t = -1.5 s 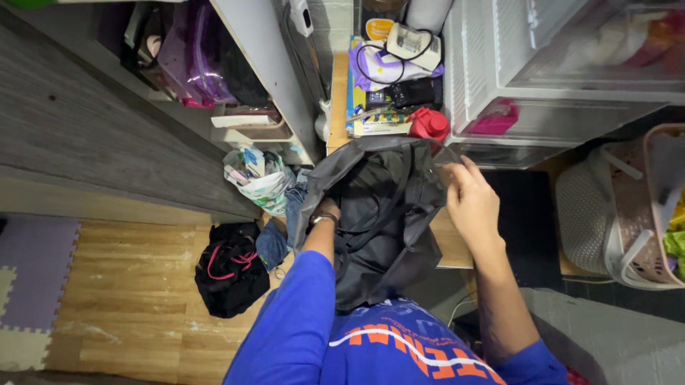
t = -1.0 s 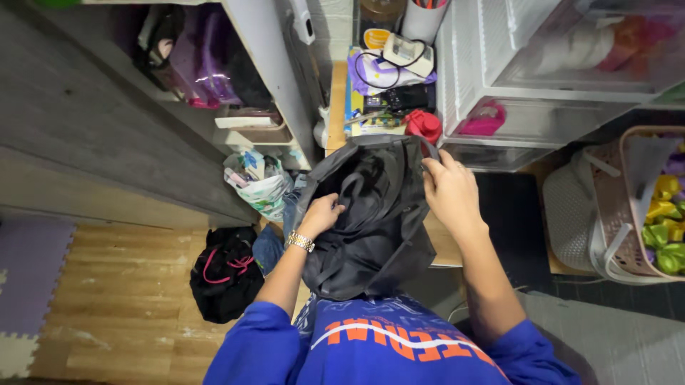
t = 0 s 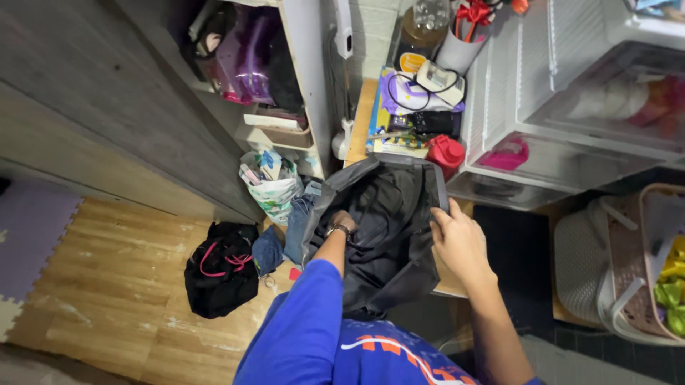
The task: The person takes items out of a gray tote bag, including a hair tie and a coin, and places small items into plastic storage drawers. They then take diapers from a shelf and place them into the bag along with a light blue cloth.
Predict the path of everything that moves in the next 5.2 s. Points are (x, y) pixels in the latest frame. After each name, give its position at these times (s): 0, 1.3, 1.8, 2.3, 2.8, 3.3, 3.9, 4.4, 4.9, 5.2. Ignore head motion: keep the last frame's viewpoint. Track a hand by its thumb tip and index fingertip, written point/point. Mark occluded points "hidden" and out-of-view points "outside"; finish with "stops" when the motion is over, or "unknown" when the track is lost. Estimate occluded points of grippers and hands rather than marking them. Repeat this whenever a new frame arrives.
gray tote bag: (378, 230) (384, 219) (384, 219) (384, 219) (384, 219) (381, 226) (386, 223) (394, 233) (404, 236) (397, 229)
small dark hair tie: hidden (384, 219) (255, 177) hidden hidden hidden hidden hidden hidden hidden
left hand: (361, 225)/(351, 220) (391, 217)/(387, 227) (253, 164)/(256, 172) (257, 153)/(263, 157) (310, 197)/(318, 192) (320, 215)/(333, 183) (326, 208)/(330, 172) (383, 209)/(379, 182) (438, 162)/(436, 162) (389, 92)/(387, 90)
right hand: (434, 224)/(435, 210) (396, 223)/(390, 207) (280, 178)/(281, 168) (289, 178)/(291, 167) (420, 215)/(419, 213) (394, 247)/(392, 217) (379, 258)/(377, 248) (446, 181)/(461, 194) (467, 166)/(469, 131) (434, 253)/(446, 215)

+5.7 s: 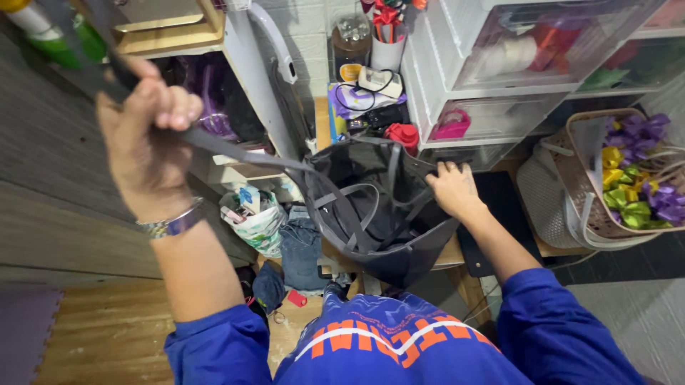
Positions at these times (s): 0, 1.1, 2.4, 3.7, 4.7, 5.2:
gray tote bag: (380, 212) (372, 215) (375, 222) stops
left hand: (145, 88)/(154, 88) (323, 233)/(295, 212) (253, 194)/(292, 194) (262, 195)/(300, 198) (279, 189)/(307, 197) (242, 227)/(235, 212)
right hand: (436, 193)/(430, 176) (453, 171)/(461, 188) (490, 212)/(483, 216) (402, 238)/(400, 224) (435, 189)/(453, 168) (471, 168)/(466, 173)

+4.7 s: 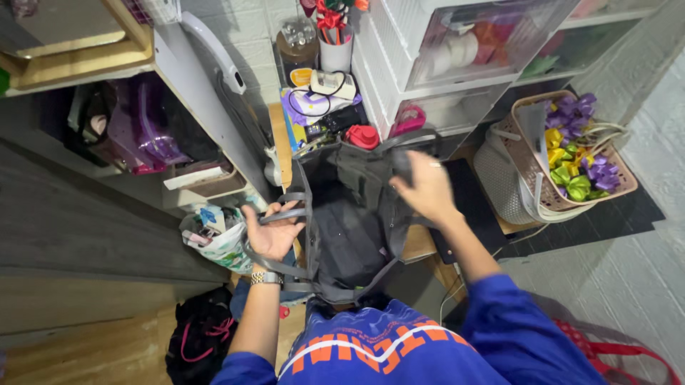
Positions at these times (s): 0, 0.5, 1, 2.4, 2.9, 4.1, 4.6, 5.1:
left hand: (243, 207)/(274, 211) (209, 254)/(198, 239) (306, 236)/(271, 221) (334, 244)/(306, 238) (326, 249)/(290, 240) (369, 214)/(368, 192) (364, 221)/(362, 220) (364, 199)/(364, 192)
right hand: (401, 185)/(415, 162) (432, 159)/(427, 164) (384, 203)/(391, 193) (375, 188)/(369, 167) (364, 191)/(352, 172) (387, 187)/(371, 177) (388, 188)/(370, 173) (395, 187)/(376, 173)

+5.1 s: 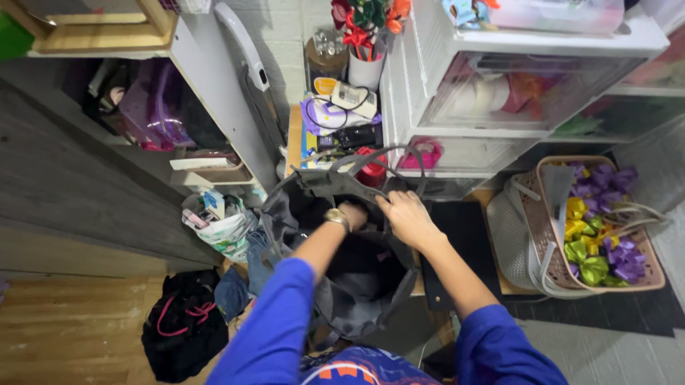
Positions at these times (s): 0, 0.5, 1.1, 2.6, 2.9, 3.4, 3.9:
gray tote bag: (342, 246) (346, 251) (343, 251) (346, 243) (346, 242) (355, 232) (355, 234)
left hand: (365, 219)/(367, 212) (353, 199)/(361, 201) (355, 211)/(373, 188) (382, 223)/(380, 220) (373, 215)/(374, 212) (333, 181)/(334, 179) (334, 191)/(333, 189)
right hand: (396, 217)/(379, 198) (396, 210)/(380, 194) (398, 212)/(381, 195) (407, 231)/(412, 208) (409, 232)/(414, 207) (420, 224)/(427, 202) (408, 235)/(429, 189)

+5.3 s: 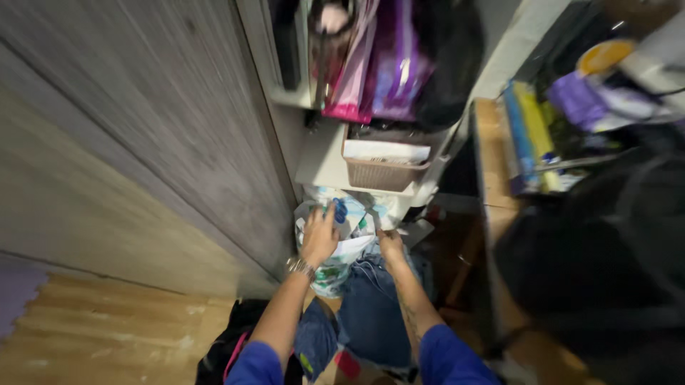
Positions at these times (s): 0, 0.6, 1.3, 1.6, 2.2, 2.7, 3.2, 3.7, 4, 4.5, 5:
white and green plastic bag of items: (334, 244) (324, 252) (328, 269) (329, 272) (329, 272) (326, 260) (319, 241) stops
stack of white diapers: (332, 197) (332, 197) (332, 197) (324, 190) (324, 187) (337, 196) (360, 240) (412, 278) (477, 324) outside outside
left hand: (337, 231)/(332, 200) (355, 236)/(360, 221) (351, 257)/(357, 233) (351, 259)/(356, 235) (350, 258)/(350, 235) (346, 238)/(340, 214) (323, 220)/(328, 189) (341, 239)/(379, 245) (384, 235)/(423, 247) (637, 265)/(613, 227) outside
right hand: (376, 221)/(378, 224) (363, 245)/(370, 250) (348, 203)/(356, 177) (335, 197)/(339, 165) (335, 192)/(334, 164) (355, 196)/(349, 181) (380, 260)/(393, 238) (433, 323)/(451, 291) outside/(515, 357) outside outside

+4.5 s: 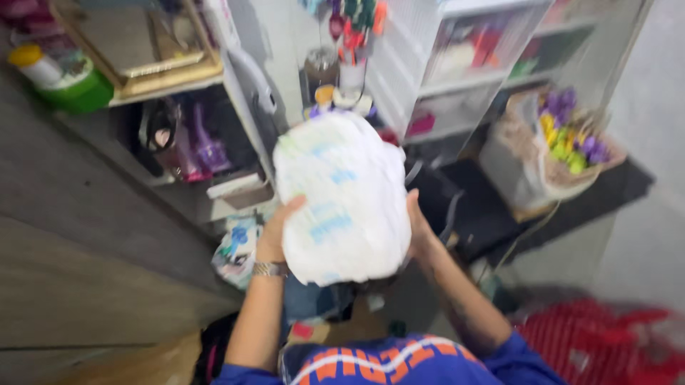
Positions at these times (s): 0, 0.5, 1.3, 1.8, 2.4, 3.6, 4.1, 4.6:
stack of white diapers: (342, 199) (411, 196) (414, 191) (442, 169) (481, 206) (488, 218) (485, 201) (460, 212)
single white diaper: hidden hidden hidden hidden hidden (484, 169) (408, 180) (372, 215)
left hand: (304, 202)/(316, 187) (391, 185)/(361, 166) (378, 173)/(364, 166) (419, 165)/(400, 134) (466, 197)/(438, 186) (471, 165)/(429, 165) (411, 186)/(410, 174) (362, 220)/(361, 207)
right hand: (415, 197)/(377, 188) (441, 199)/(414, 183) (445, 205)/(427, 187) (468, 183)/(441, 164) (510, 193)/(490, 192) (510, 177)/(509, 175) (447, 198)/(446, 186) (468, 214)/(493, 208)

